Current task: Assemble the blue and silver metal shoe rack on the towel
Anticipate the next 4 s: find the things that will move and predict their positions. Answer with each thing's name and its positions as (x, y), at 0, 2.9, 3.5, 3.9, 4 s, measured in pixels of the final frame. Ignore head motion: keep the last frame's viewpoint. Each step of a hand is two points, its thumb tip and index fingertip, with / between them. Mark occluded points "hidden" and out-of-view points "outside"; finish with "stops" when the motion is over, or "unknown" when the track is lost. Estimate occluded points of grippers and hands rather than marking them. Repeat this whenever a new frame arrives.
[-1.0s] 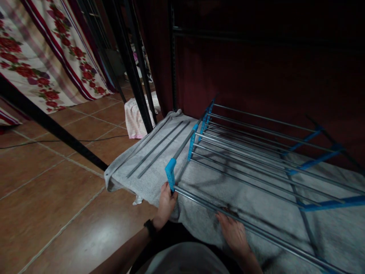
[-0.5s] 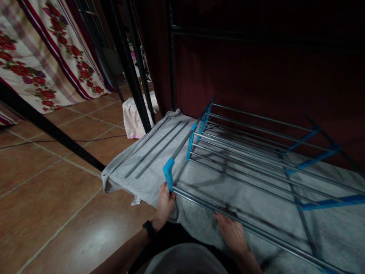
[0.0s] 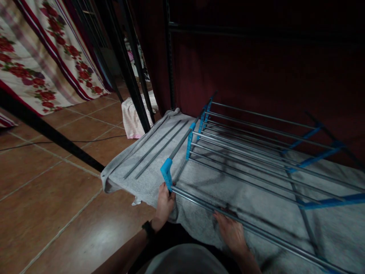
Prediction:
silver metal rod: (242, 223) (229, 215) (236, 219) stops
silver metal rod: (241, 227) (228, 218) (235, 223) stops
right hand: (219, 218)/(212, 216) (232, 225)/(231, 222) (245, 232)/(235, 226) stops

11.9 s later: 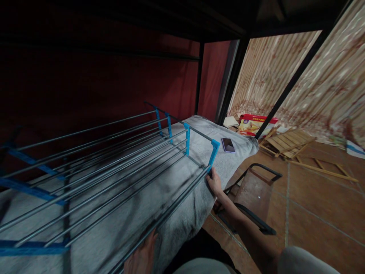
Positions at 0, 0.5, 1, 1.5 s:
blue and silver shoe rack: (134, 160) (130, 168) (126, 172) (126, 174)
silver metal rod: (170, 209) (163, 217) (165, 221) (166, 221)
silver metal rod: (171, 213) (165, 221) (167, 226) (168, 226)
left hand: (151, 238)/(154, 228) (158, 237)/(161, 224) outside/(149, 260) outside
right hand: (208, 177)/(207, 169) (207, 178)/(207, 171) (203, 200)/(201, 187) (150, 261)/(132, 269)

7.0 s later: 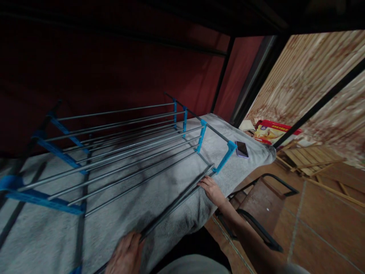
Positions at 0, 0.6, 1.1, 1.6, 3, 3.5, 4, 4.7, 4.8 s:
silver metal rod: (173, 202) (174, 195) (174, 195) (173, 197) (164, 190) (163, 195) (161, 199) stops
silver metal rod: (174, 206) (175, 207) (177, 211) (176, 207) (168, 200) (173, 199) (164, 217) stops
left hand: (142, 239)/(142, 236) (156, 230)/(160, 219) (150, 238)/(161, 225) (153, 233)/(161, 218) (146, 216)/(151, 204) (161, 214)/(169, 201) (144, 247)/(157, 223) (146, 239)/(157, 222) (146, 238)/(157, 221)
right hand: (205, 188)/(195, 185) (216, 181)/(216, 174) (219, 173)/(217, 168) (221, 171)/(220, 166) (219, 174)/(219, 167) stops

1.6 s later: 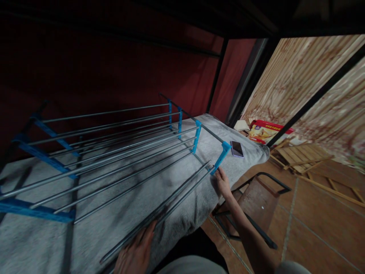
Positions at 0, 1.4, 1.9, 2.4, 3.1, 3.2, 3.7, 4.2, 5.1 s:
silver metal rod: (168, 199) (159, 193) (158, 198) (156, 203) stops
silver metal rod: (172, 209) (163, 203) (169, 201) (160, 220) (158, 221) (158, 220) (157, 220) (157, 218) (164, 217)
left hand: (148, 238)/(156, 221) (140, 220)/(145, 207) (157, 218)/(164, 204) (138, 253)/(152, 228) (141, 244)/(152, 226) (141, 243)/(152, 225) (140, 242)/(152, 224) (140, 239)/(151, 222) (144, 246)/(157, 223)
right hand: (217, 172)/(216, 166) (215, 175)/(215, 168) (214, 177)/(214, 169) (215, 178)/(215, 170) (214, 177)/(213, 169) (214, 178)/(213, 169) (214, 178)/(213, 170) (214, 178)/(213, 170) (212, 188)/(215, 176)

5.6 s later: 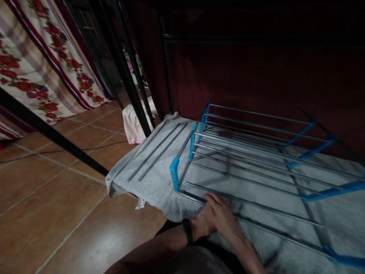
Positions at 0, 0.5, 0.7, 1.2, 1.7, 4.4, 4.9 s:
blue and silver shoe rack: (244, 153) (244, 153) (244, 153) (244, 154) (244, 154) (249, 145) (249, 151)
silver metal rod: (240, 216) (245, 219) (245, 219) (246, 220) (248, 222) hidden (247, 214)
right hand: (210, 207)/(201, 198) (195, 198)/(186, 192) (195, 199)/(185, 191) (193, 199)/(184, 192) (194, 201)/(186, 193) (332, 256)/(348, 246) (291, 218)/(287, 203)

